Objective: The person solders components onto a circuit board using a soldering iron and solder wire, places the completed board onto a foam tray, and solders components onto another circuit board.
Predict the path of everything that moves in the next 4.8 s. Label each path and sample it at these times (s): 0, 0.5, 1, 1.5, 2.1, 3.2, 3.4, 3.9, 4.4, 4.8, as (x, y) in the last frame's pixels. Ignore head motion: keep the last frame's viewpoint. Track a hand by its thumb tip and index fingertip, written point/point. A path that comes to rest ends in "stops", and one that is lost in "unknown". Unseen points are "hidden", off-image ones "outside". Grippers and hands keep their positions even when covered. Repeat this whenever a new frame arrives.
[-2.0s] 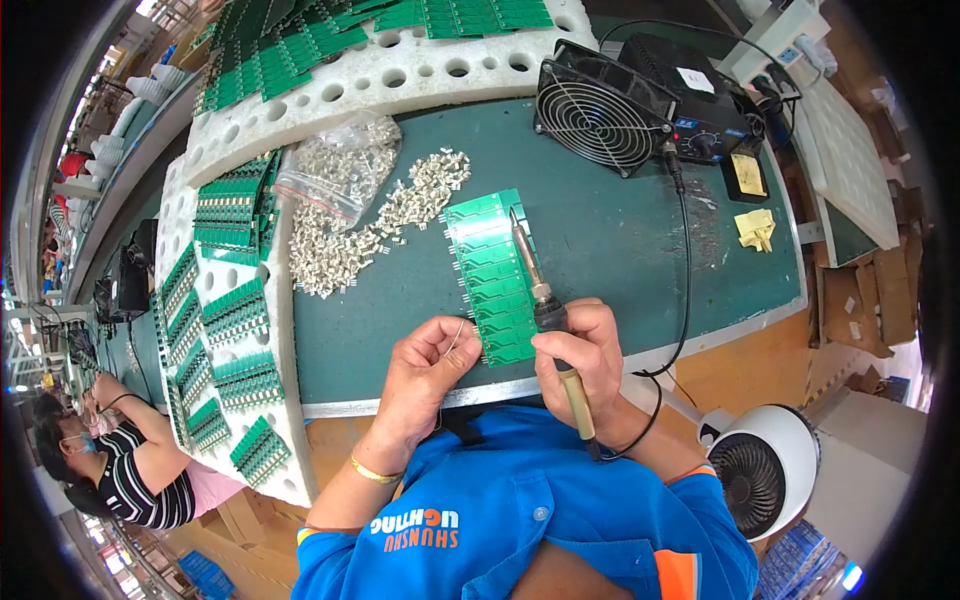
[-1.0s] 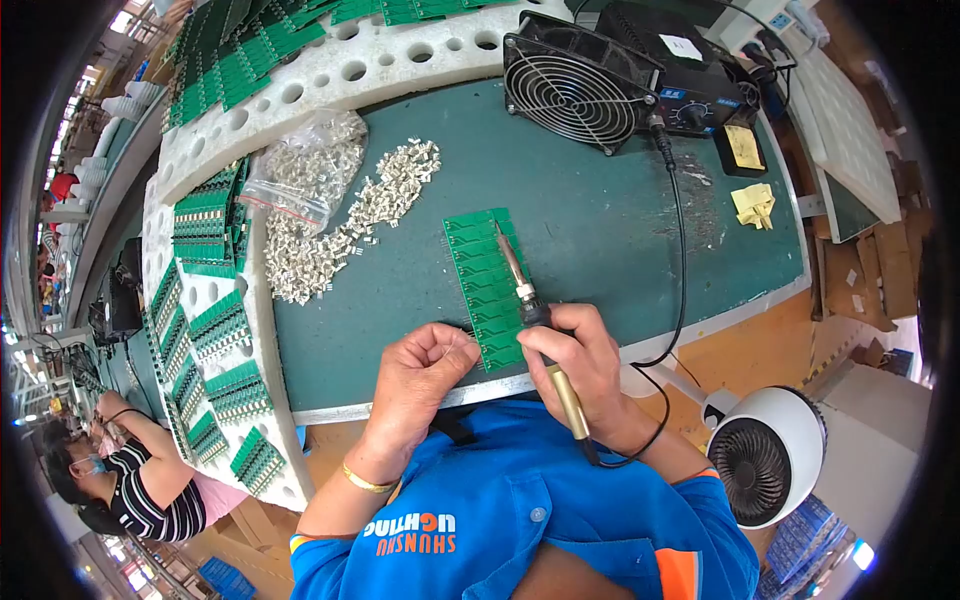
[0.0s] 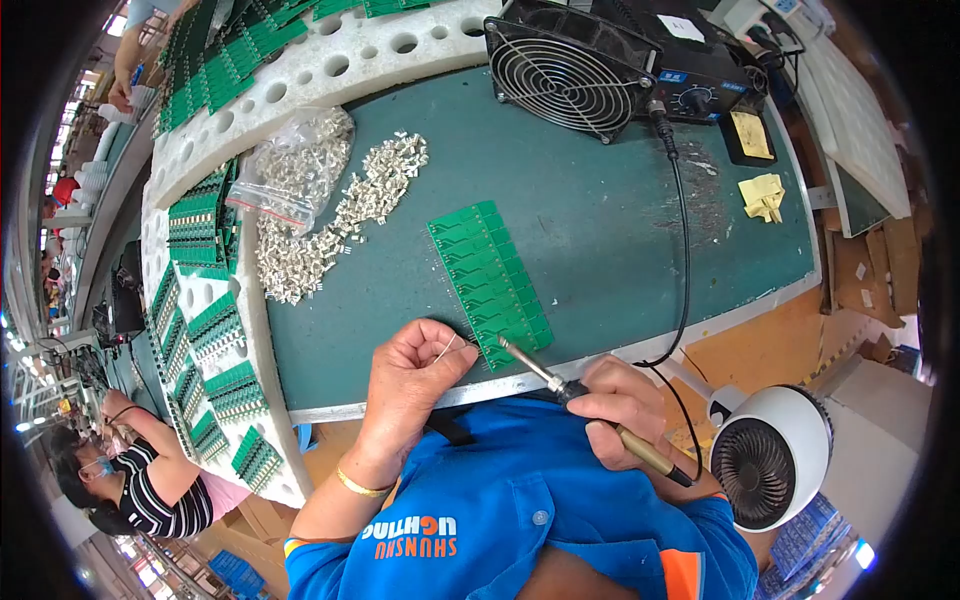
soldering iron: (582, 400) (573, 357) (575, 360) (595, 390) (592, 391) (608, 381) (584, 391) (504, 320) (474, 340) (457, 400)
thin solder wire: (446, 346) (471, 351) (472, 354) (461, 352) (458, 355) (449, 350) (433, 356) (408, 380) (387, 392) (354, 412)
green circuit board panel: (489, 283) (495, 285) (493, 288) (487, 283) (488, 283) (475, 280) (458, 283) (421, 303) (390, 314) (366, 358)
left hand: (471, 350)/(460, 342) (485, 353)/(485, 337) (496, 355)/(498, 358) (486, 349)/(488, 353) (488, 348)/(487, 357) (477, 352)/(475, 356) (459, 363)/(457, 365) (436, 392)/(437, 388) (412, 404)/(418, 393) (367, 423)/(394, 414)
right hand: (576, 427)/(569, 401) (576, 412)/(569, 359) (587, 414)/(574, 362) (598, 409)/(589, 391) (594, 408)/(586, 396) (615, 406)/(608, 386) (599, 424)/(586, 395) (472, 377)/(484, 333) (438, 396)/(454, 358) (440, 433)/(430, 423)

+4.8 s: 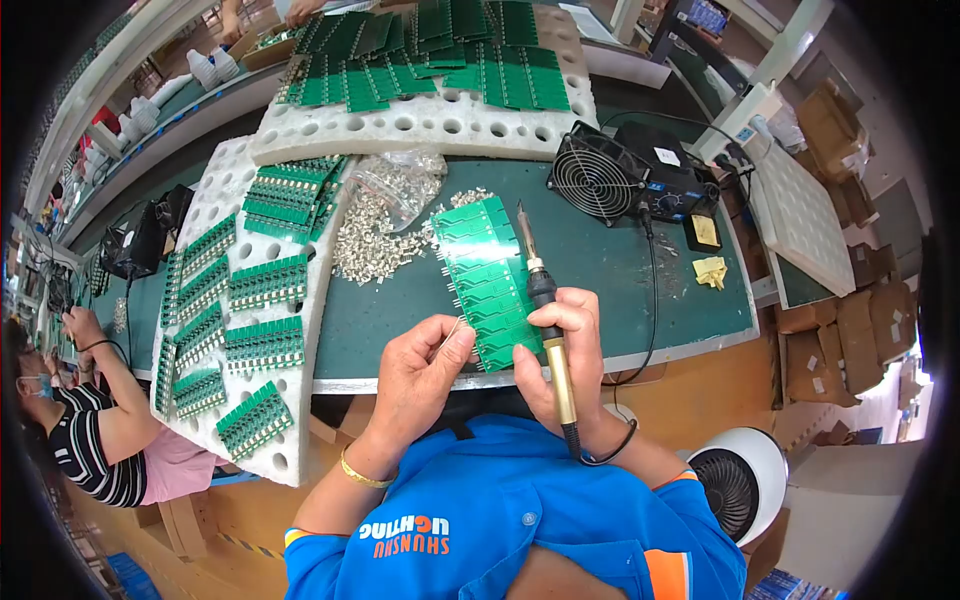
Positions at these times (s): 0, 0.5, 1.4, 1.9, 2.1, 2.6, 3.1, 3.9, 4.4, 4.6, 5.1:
soldering iron: (547, 307) (567, 305) (543, 182) (549, 166) (546, 168) (544, 167) (547, 171) (545, 177) (545, 177) (546, 182) (548, 190)
thin solder wire: (451, 331) (442, 334) (436, 208) (441, 191) (440, 191) (439, 191) (441, 197) (441, 204) stops
green circuit board panel: (489, 282) (491, 281) (484, 164) (491, 151) (487, 151) (486, 152) (489, 157) (486, 162) (485, 162) (485, 165) (489, 172)
left hand: (469, 333)/(476, 344) (461, 334)/(472, 344) (447, 202)/(459, 223) (451, 186)/(462, 211) (449, 185)/(461, 212) (448, 184)/(459, 213) (454, 189)/(462, 219) (452, 198)/(460, 226) (453, 197)/(461, 220) (452, 200)/(460, 229) (456, 201)/(471, 218)
right hand: (517, 350)/(536, 313) (544, 322)/(553, 307) (529, 205)/(529, 172) (534, 187)/(538, 159) (532, 190)/(533, 164) (528, 189)/(534, 170) (529, 191)/(538, 176) (527, 198)/(536, 182) (527, 199)/(536, 181) (531, 200)/(538, 184) (530, 211)/(539, 193)

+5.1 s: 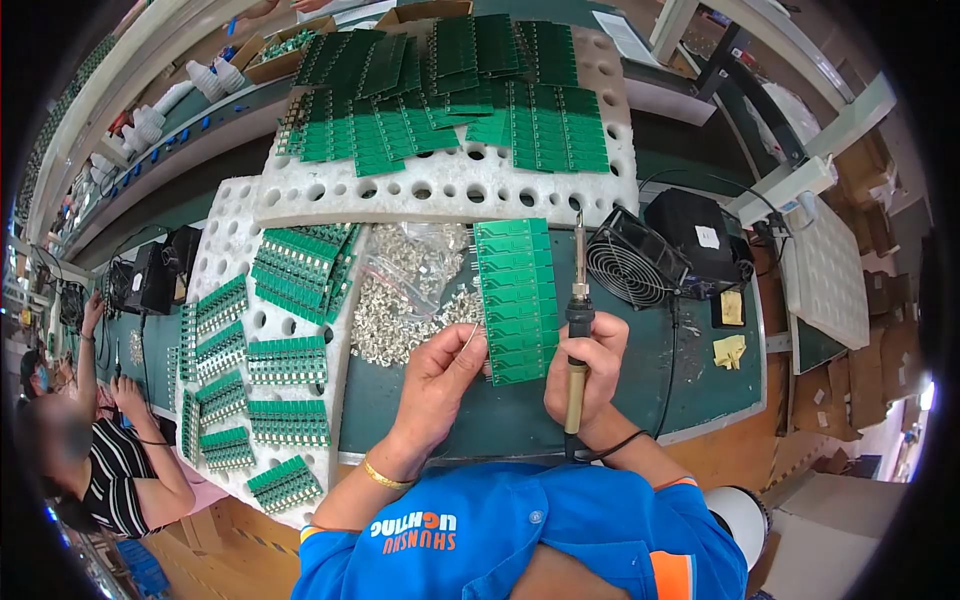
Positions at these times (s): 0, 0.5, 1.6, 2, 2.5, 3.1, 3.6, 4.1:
soldering iron: (579, 327) (571, 333) (566, 342) (566, 344) (590, 360) (608, 354) (618, 342) (620, 341)
thin solder wire: (470, 339) (472, 349) (480, 350) (476, 351) (487, 348) (510, 360) (434, 360) (436, 352)
green circuit board panel: (518, 300) (518, 313) (521, 324) (516, 326) (522, 328) (538, 341) (533, 347) (527, 351)
left hand: (481, 338)/(495, 349) (491, 354)/(498, 359) (498, 361)/(503, 366) (491, 362)/(497, 369) (494, 355)/(503, 363) (525, 354)/(527, 368) (471, 373)/(461, 360) (460, 356)/(453, 336)
right hand: (557, 342)/(569, 339) (554, 346)/(563, 342) (556, 354)/(560, 348) (557, 358)/(558, 353) (577, 373)/(580, 371) (574, 369)/(598, 368) (588, 362)/(609, 354) (591, 364)/(614, 353)

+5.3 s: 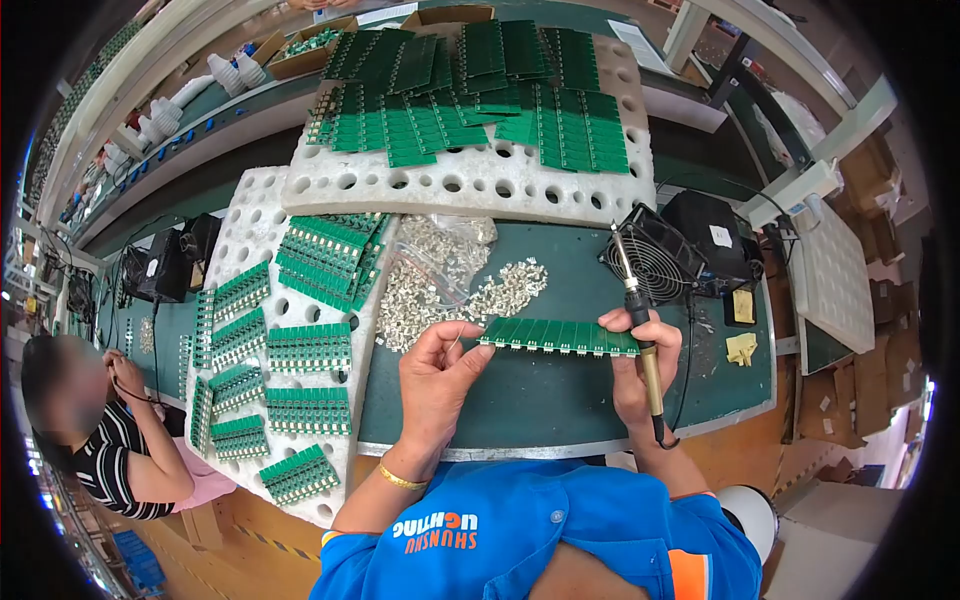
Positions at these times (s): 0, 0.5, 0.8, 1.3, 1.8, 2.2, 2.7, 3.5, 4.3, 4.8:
soldering iron: (639, 318) (637, 316) (635, 316) (645, 365) (624, 414) (621, 416) (613, 411) (626, 391) (598, 387) (593, 389)
thin solder wire: (458, 339) (456, 340) (455, 341) (484, 333) (529, 340) (539, 346) (530, 347) (514, 341) (498, 350) (505, 350)
green circuit board panel: (559, 337) (558, 335) (556, 334) (561, 350) (577, 362) (581, 365) (574, 366) (566, 365) (546, 369) (549, 369)
left hand: (493, 351)/(479, 330) (491, 346)/(480, 328) (491, 348)/(477, 332) (490, 339)/(499, 333) (543, 344)/(538, 335) (556, 348)/(546, 338) (552, 345)/(540, 336) (528, 345)/(519, 333) (517, 350)/(508, 340) (526, 351)/(514, 342)
right hand: (615, 347)/(636, 331) (613, 342)/(632, 326) (609, 340)/(630, 324) (606, 384)/(627, 389) (599, 431)/(605, 434) (599, 429)/(604, 434) (593, 426)/(600, 429) (607, 413)/(612, 403) (606, 432)/(597, 395) (603, 411)/(593, 393)

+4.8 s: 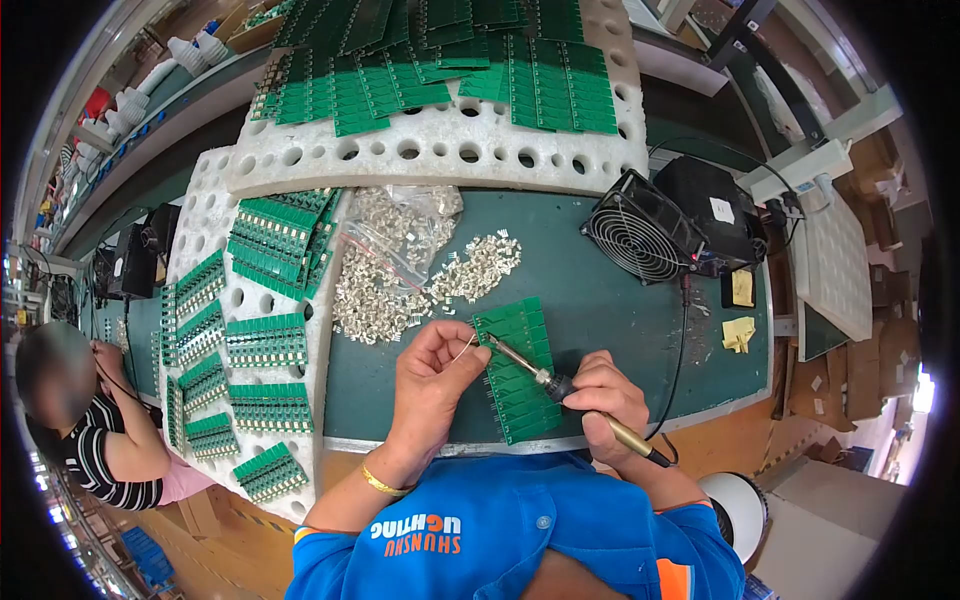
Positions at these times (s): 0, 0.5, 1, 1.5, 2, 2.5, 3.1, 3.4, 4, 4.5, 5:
soldering iron: (569, 394) (568, 390) (567, 390) (561, 393) (556, 402) (573, 399) (564, 400) (567, 399) (571, 399) (576, 395) (628, 386)
thin solder wire: (465, 346) (468, 344) (469, 341) (466, 339) (464, 342) (465, 342) (466, 344) (467, 343) (464, 344) (464, 344) (395, 219)
green circuit board panel: (518, 369) (520, 366) (521, 365) (517, 361) (517, 363) (518, 364) (522, 373) (523, 374) (521, 379) (523, 375) (485, 252)
left hand: (490, 348)/(476, 336) (491, 346)/(478, 335) (487, 349)/(480, 334) (488, 342)/(476, 328) (488, 345)/(478, 327) (487, 345)/(477, 330) (484, 351)/(475, 335) (485, 352)/(475, 337) (480, 352)/(471, 339) (482, 351)/(476, 338) (420, 226)/(419, 219)
right hand: (578, 421)/(568, 399) (582, 415)/(569, 395) (575, 414)/(567, 396) (564, 418)/(562, 401) (556, 420)/(556, 410) (573, 419)/(576, 412) (568, 419)/(568, 411) (571, 417)/(571, 407) (575, 422)/(575, 407) (585, 425)/(582, 403) (638, 423)/(631, 392)

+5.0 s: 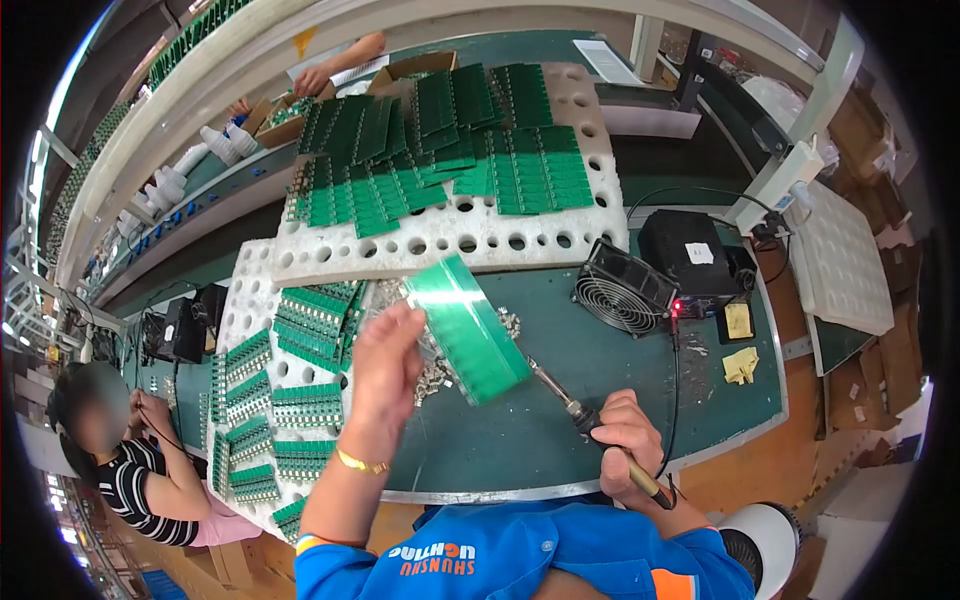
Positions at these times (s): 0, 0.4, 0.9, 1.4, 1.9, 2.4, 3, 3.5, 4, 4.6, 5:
soldering iron: (593, 424) (636, 414) (626, 402) (618, 436) (505, 508) (422, 528) (424, 505) (515, 527) (637, 470) (630, 458) (590, 438)
thin solder wire: (402, 307) (388, 319) (363, 339) (326, 369) (310, 571) (305, 564) (293, 568) (289, 572) hidden hidden hidden
green circuit board panel: (466, 328) (435, 122) (471, 95) (436, 117) (436, 117) (436, 117) (436, 117) (436, 117) (436, 117) (436, 117) hidden
green circuit board panel: (294, 519) (294, 519) (294, 519) (294, 519) (294, 519) (303, 518) (290, 523) (301, 535) (526, 421) (541, 414) (546, 413)
left hand: (421, 311)/(421, 306) (406, 100)/(401, 102) (445, 70)/(441, 70) (278, 243)/(311, 242) (247, 526)/(257, 524) (284, 525)/(282, 527) (273, 531)/(269, 530) (277, 541)/(270, 535) (499, 455)/(500, 451) (537, 464)/(539, 464) (543, 472)/(550, 462)
right hand: (603, 455)/(598, 430) (646, 441)/(643, 423) (624, 435)/(622, 409) (635, 479)/(626, 447) (536, 546)/(519, 509) (444, 564)/(431, 532) (442, 540)/(433, 508) (533, 562)/(523, 526) (643, 511)/(642, 476) (638, 495)/(636, 465) (566, 462)/(582, 444)

